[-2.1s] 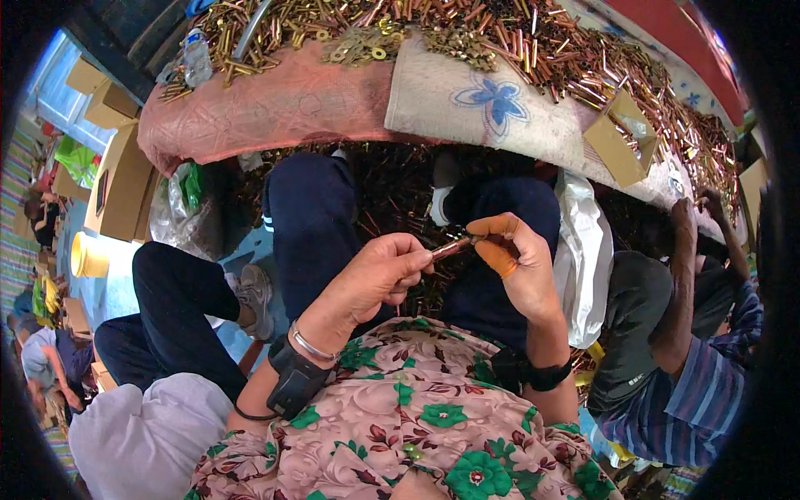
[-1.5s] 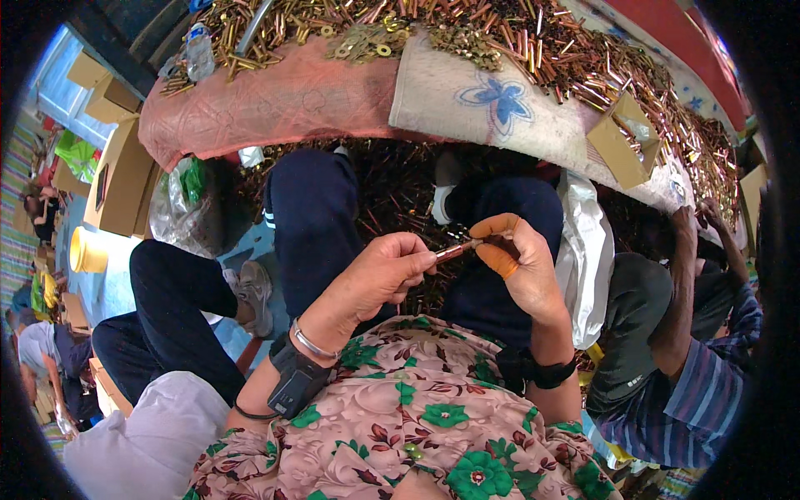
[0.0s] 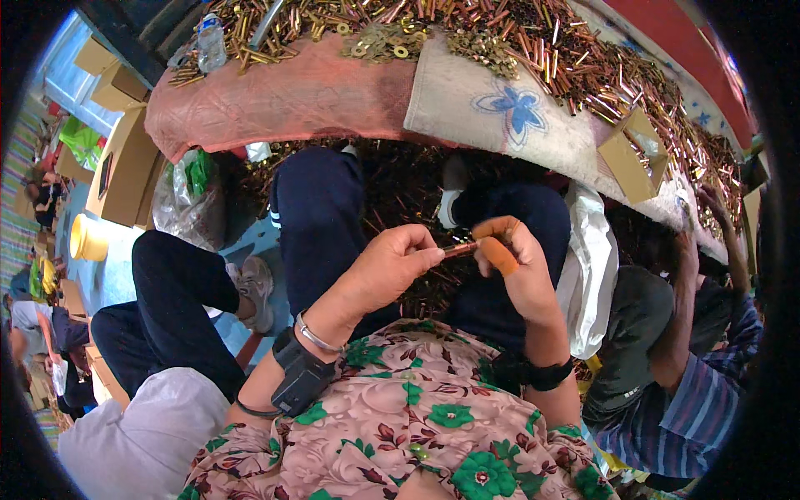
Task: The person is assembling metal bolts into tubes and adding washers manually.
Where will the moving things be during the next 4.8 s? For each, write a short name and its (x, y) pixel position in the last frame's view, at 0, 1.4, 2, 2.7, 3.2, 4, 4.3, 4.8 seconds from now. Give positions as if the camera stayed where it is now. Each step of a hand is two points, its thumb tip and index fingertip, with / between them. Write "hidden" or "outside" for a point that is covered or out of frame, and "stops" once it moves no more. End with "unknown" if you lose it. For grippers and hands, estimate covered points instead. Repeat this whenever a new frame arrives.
assembled copper-coloured sleeve anchor: (455, 251) (435, 216) hidden hidden hidden hidden hidden hidden
left hand: (442, 254)/(435, 263) (424, 217)/(417, 223) (334, 100)/(330, 94) (272, 68)/(285, 53) (277, 57)/(286, 46) (315, 55)/(318, 47) (338, 51)/(339, 35) (319, 48)/(319, 39)
right hand: (486, 236)/(482, 240) (459, 195)/(455, 200) (455, 153)/(453, 155) (430, 168)/(429, 171) (430, 172)/(431, 175) (423, 183)/(427, 179) (426, 165)/(430, 163) (406, 61)/(411, 52)

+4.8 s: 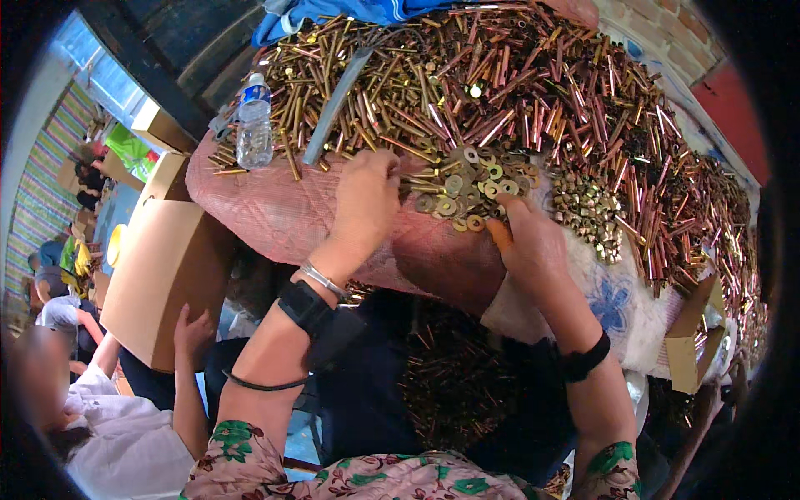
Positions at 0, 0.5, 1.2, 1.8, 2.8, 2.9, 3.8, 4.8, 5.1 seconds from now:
long brass bolt: hidden hidden (480, 212) (502, 248) (532, 248) (547, 249) (540, 259) (568, 287) (557, 284)
flat metal washer: hidden (507, 190) (523, 219) (530, 225) hidden hidden hidden hidden hidden
left hand: (392, 175)/(393, 161) (387, 189)/(391, 171) (471, 228)/(478, 228) (486, 262)/(491, 255) (515, 259)/(517, 259) (523, 262)/(524, 262) (534, 264)/(530, 269) (552, 305)/(561, 303) (541, 290)/(554, 295)
right hand: (499, 221)/(507, 205) (498, 223)/(505, 205) (520, 225)/(522, 213) (547, 228)/(539, 211) (548, 253)/(554, 234) (568, 249)/(573, 234) (560, 381)/(562, 369) (638, 252)/(644, 237) (624, 237)/(628, 231)

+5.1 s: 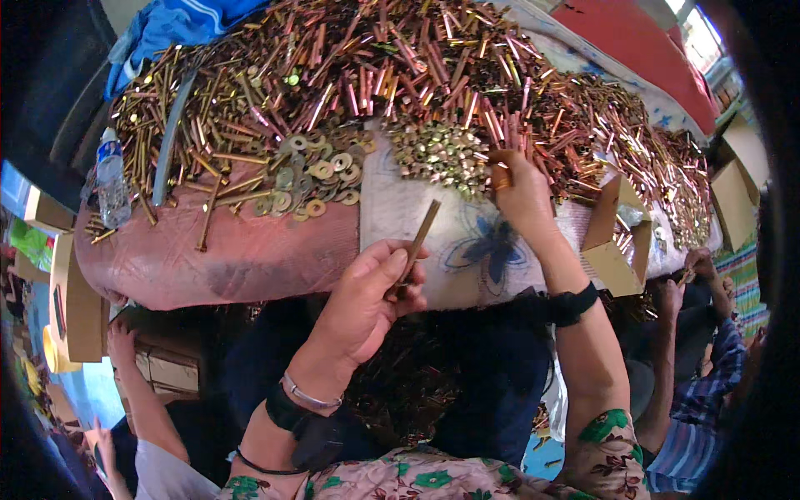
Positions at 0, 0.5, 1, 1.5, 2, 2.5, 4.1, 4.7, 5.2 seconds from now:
long brass bolt: (418, 240) (414, 240) (434, 258) (419, 268) (422, 260) (420, 263) (426, 290) (425, 289) (414, 330)
copper-coloured sleeve tube: (495, 172) (492, 197) (481, 206) (434, 257) (428, 253) (425, 259) (430, 292) (428, 290) (408, 333)
small brass cone nut: hidden hidden hidden hidden (477, 199) (470, 230) (459, 275) (456, 277) hidden
left hand: (399, 252)/(420, 253) (401, 252)/(420, 261) (422, 270)/(429, 281) (411, 259)/(419, 267) (413, 264)/(420, 266) (412, 270)/(418, 273) (420, 292)/(420, 300) (417, 293)/(418, 298) (328, 235)/(325, 223)
right hand: (494, 169)/(498, 162) (497, 200)/(506, 174) (495, 205)/(488, 189) (415, 281)/(415, 270) (481, 205)/(487, 193) (480, 235)/(478, 219) (462, 270)/(464, 275) (459, 267)/(457, 273) (441, 310)/(444, 306)

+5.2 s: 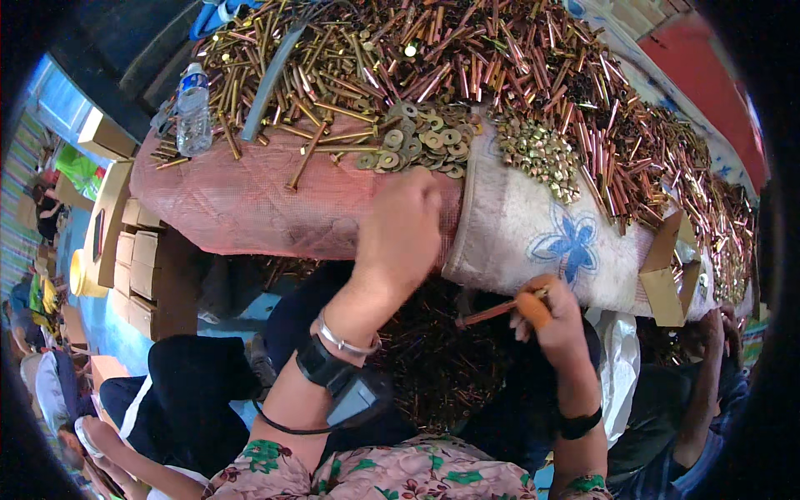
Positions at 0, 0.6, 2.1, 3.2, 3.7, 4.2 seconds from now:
long brass bolt: hidden hidden hidden (377, 163) (482, 232) (483, 234)
copper-coloured sleeve tube: hidden (609, 197) (506, 208) (541, 197) (535, 193) (531, 193)
left hand: (438, 199)/(436, 188) (390, 170)/(391, 149) (389, 157)/(385, 139) (370, 187)/(367, 183) (469, 247)/(475, 250) (470, 247)/(473, 250)
right hand: (521, 297)/(523, 295) (599, 217)/(601, 204) (525, 214)/(523, 196) (538, 206)/(543, 193) (546, 199)/(536, 189) (539, 196)/(533, 187)

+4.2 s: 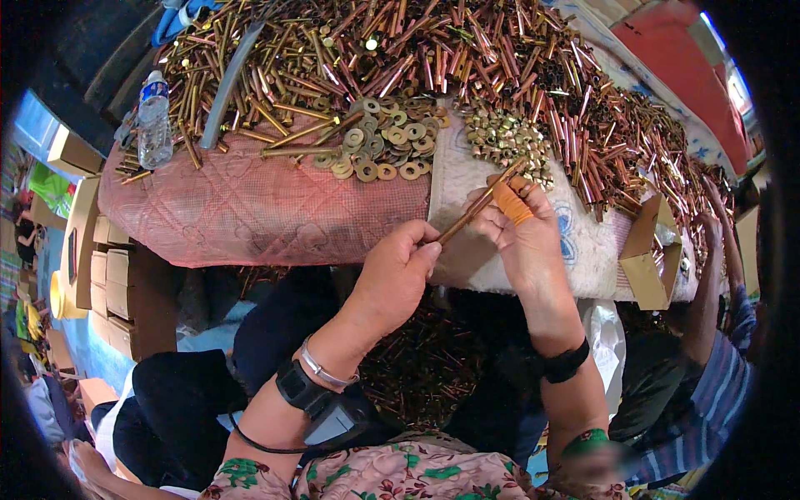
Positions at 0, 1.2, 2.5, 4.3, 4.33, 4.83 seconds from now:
long brass bolt: (450, 231) (394, 191) (444, 220) (461, 237) stops
copper-coloured sleeve tube: (499, 185) hidden (502, 173) (471, 229) stops
left hand: (436, 245)/(440, 248) (390, 211)/(399, 215) (433, 232)/(437, 241) (460, 247)/(462, 250) (460, 247)/(463, 250) (458, 253)/(460, 257)
right hand: (507, 188)/(501, 179) (419, 176)/(423, 166) (501, 180)/(499, 172) (514, 207)/(509, 196) (513, 208)/(507, 197) (505, 218)/(497, 206)

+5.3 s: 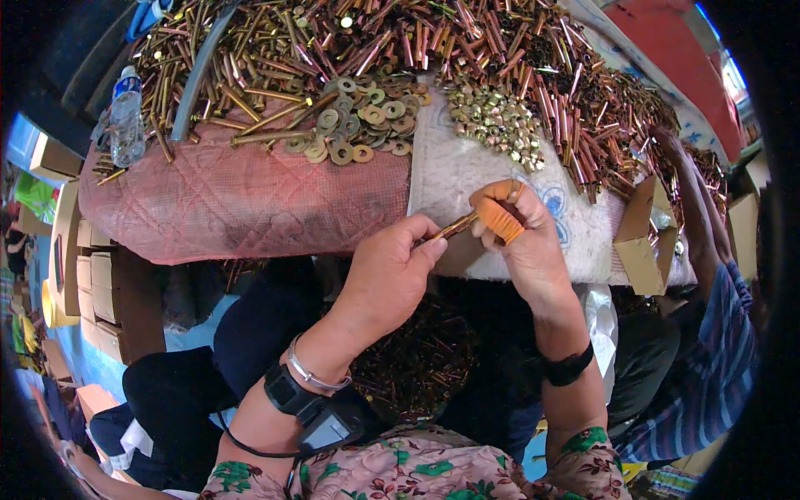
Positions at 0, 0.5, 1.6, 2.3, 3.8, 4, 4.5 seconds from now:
long brass bolt: (442, 234) (449, 243) (449, 250) (447, 260) hidden hidden hidden
copper-coloured sleeve tube: (455, 226) (461, 237) (460, 245) (457, 259) hidden hidden hidden
long brass bolt: (270, 136) (270, 136) (270, 136) (270, 136) (391, 190) (402, 197) (418, 199)
flat metal washer: hidden hidden hidden hidden (408, 156) (415, 175) (423, 203)
left hand: (441, 244)/(437, 247) (444, 251)/(439, 250) (449, 260)/(442, 256) (444, 272)/(436, 268) (384, 203)/(397, 201) (394, 208)/(408, 208) (407, 192)/(411, 208)
right hand: (486, 203)/(485, 204) (487, 206)/(492, 219) (488, 227)/(489, 241) (480, 240)/(485, 250) (417, 161)/(409, 143) (422, 184)/(415, 169) (412, 211)/(421, 210)

